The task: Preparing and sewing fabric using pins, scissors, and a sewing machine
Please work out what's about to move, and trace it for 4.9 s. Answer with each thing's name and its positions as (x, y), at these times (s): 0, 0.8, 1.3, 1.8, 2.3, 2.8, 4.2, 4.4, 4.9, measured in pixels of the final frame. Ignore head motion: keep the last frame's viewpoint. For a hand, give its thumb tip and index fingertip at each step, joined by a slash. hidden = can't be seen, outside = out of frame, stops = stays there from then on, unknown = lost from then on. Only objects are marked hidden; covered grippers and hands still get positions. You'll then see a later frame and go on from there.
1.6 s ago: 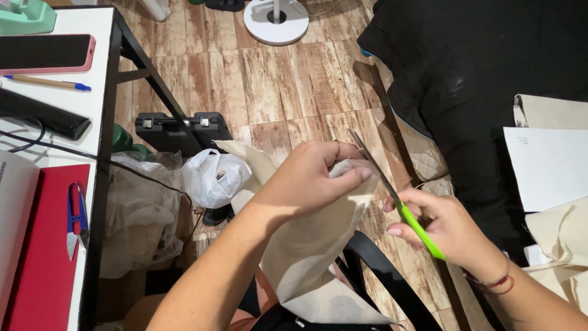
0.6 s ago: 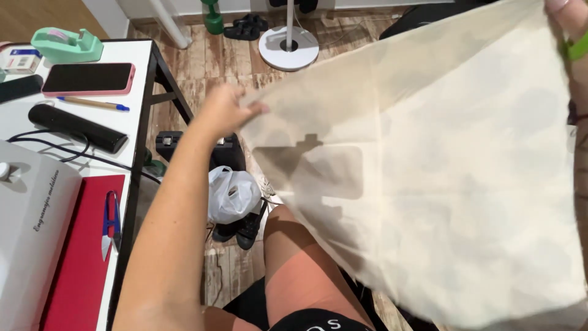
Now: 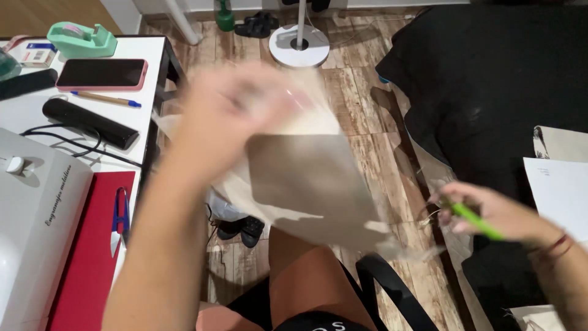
cream leaf-print fabric cover: (294, 170) (330, 238) (334, 240) (327, 245) (381, 193) (321, 177) (315, 242) (316, 241) (304, 262)
green-handled scissors: (452, 206) (419, 222) (412, 218) (435, 173) (573, 93) (543, 150) (405, 227) (402, 227) (370, 171)
left hand: (292, 97)/(295, 97) (382, 193)/(388, 204) (382, 189)/(385, 198) (358, 211)/(352, 185) (241, 157)/(222, 152) (193, 84)/(199, 84) (374, 197)/(381, 202) (376, 195)/(370, 207) (324, 238)/(326, 234)
right hand: (453, 223)/(433, 201) (414, 256)/(404, 233) (401, 246)/(403, 233) (386, 203)/(398, 166) (526, 89)/(559, 54) (511, 171)/(509, 149) (394, 255)/(393, 237) (391, 255)/(388, 237) (369, 190)/(367, 164)

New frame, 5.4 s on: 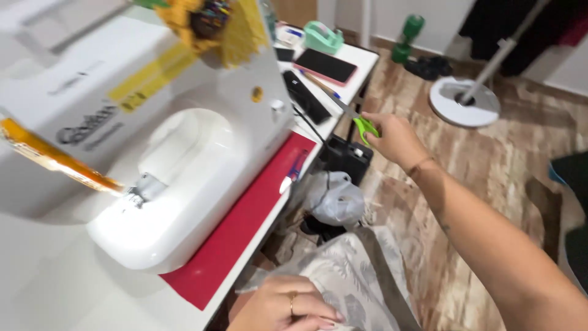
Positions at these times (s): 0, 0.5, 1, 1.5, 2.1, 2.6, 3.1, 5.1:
cream leaf-print fabric cover: (345, 280) (299, 279) outside outside outside outside outside outside
green-handled scissors: (354, 116) (331, 96) (328, 105) stops
left hand: (329, 321)/(339, 315) (277, 247)/(287, 243) outside unknown
right hand: (369, 135)/(362, 116) (327, 113)/(315, 104) (333, 220)/(314, 206) outside outside outside outside (394, 203)/(395, 199)

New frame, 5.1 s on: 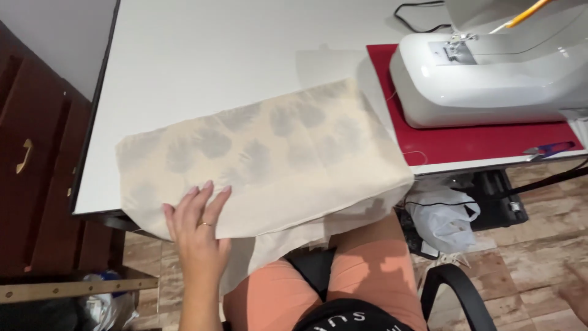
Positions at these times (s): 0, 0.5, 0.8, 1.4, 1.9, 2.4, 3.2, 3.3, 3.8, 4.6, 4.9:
cream leaf-print fabric cover: (266, 179) (261, 185) (254, 178) (262, 179) (249, 165) stops
blue thread snips: (548, 150) (548, 150) (548, 150) (548, 150) (548, 150) (548, 150) (472, 173) (426, 180) (398, 173) (365, 233) (363, 231)
left hand: (216, 237)/(226, 190) (194, 218)/(214, 183) (162, 182)/(192, 148) (174, 175)/(202, 133) (215, 206)/(216, 131) (410, 171)/(406, 168) (399, 141)/(397, 138) stops
right hand: (549, 268)/(548, 267) (402, 186)/(406, 155) (406, 179)/(406, 179) (417, 199)/(419, 194) (461, 187)/(464, 188) (490, 154)/(490, 153) (465, 186)/(463, 173) (418, 190)/(424, 185) (395, 175)/(413, 186) (362, 221)/(358, 239) (362, 216)/(356, 233)

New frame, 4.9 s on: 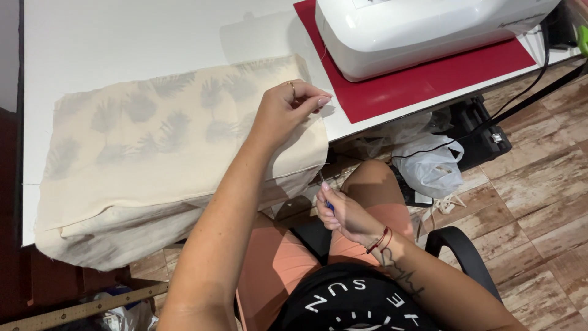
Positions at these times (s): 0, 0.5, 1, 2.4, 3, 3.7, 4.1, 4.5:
cream leaf-print fabric cover: (179, 158) (179, 158) (179, 158) (179, 158) (201, 154) (222, 117) (166, 137) (166, 137)
blue thread snips: (326, 195) (342, 193) (339, 167) (338, 140) (234, 83) (201, 51) (54, 153) (61, 151)
left hand: (327, 99)/(328, 98) (325, 99)/(326, 97) (321, 97)/(321, 94) outside (129, 268)/(135, 271) (87, 289)/(98, 284) (77, 167)/(61, 171) (59, 158)/(59, 164)
right hand: (323, 181)/(320, 199) (342, 182)/(335, 200) (316, 173)/(318, 165) (335, 133)/(314, 121) (250, 79)/(231, 64) (223, 52)/(212, 42) (86, 150)/(83, 130) (90, 148)/(89, 132)

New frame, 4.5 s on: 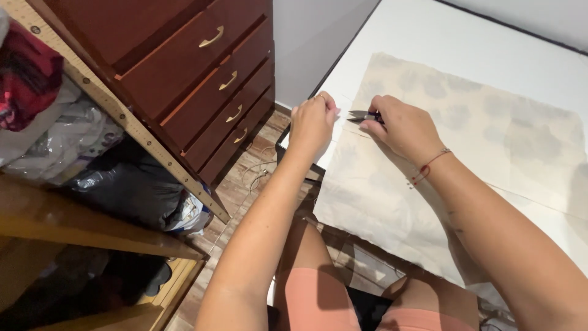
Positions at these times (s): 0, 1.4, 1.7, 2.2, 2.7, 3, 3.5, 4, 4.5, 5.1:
blue thread snips: (367, 116) (355, 124) (354, 126) (354, 130) (351, 137) (348, 135) (338, 154) (331, 176) (331, 188) (313, 194)
left hand: (339, 111)/(333, 114) (335, 111)/(331, 113) (335, 107)/(332, 109) (253, 146)/(244, 106) (323, 138)/(319, 138) (318, 131)/(315, 130) (291, 134)/(293, 128) (277, 126)/(281, 120) (260, 183)/(265, 174) (256, 180)/(260, 171)
right hand: (367, 124)/(374, 114) (353, 130)/(358, 125) (351, 131)/(357, 126) (350, 139)/(356, 130) (347, 145)/(350, 135) (342, 142)/(346, 132) (335, 165)/(336, 156) (330, 188)/(328, 177) (336, 198)/(337, 183) (316, 197)/(318, 188)

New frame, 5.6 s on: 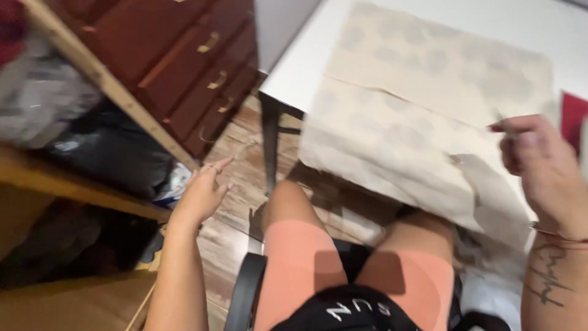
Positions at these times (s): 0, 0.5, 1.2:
cream leaf-print fabric cover: (427, 115) (427, 115) (451, 119)
blue thread snips: (510, 129) outside outside
left hand: (228, 186)/(231, 159) (353, 189)/(342, 200) (393, 46)/(413, 33)
right hand: (522, 137)/(503, 132) outside (480, 134)/(509, 94)

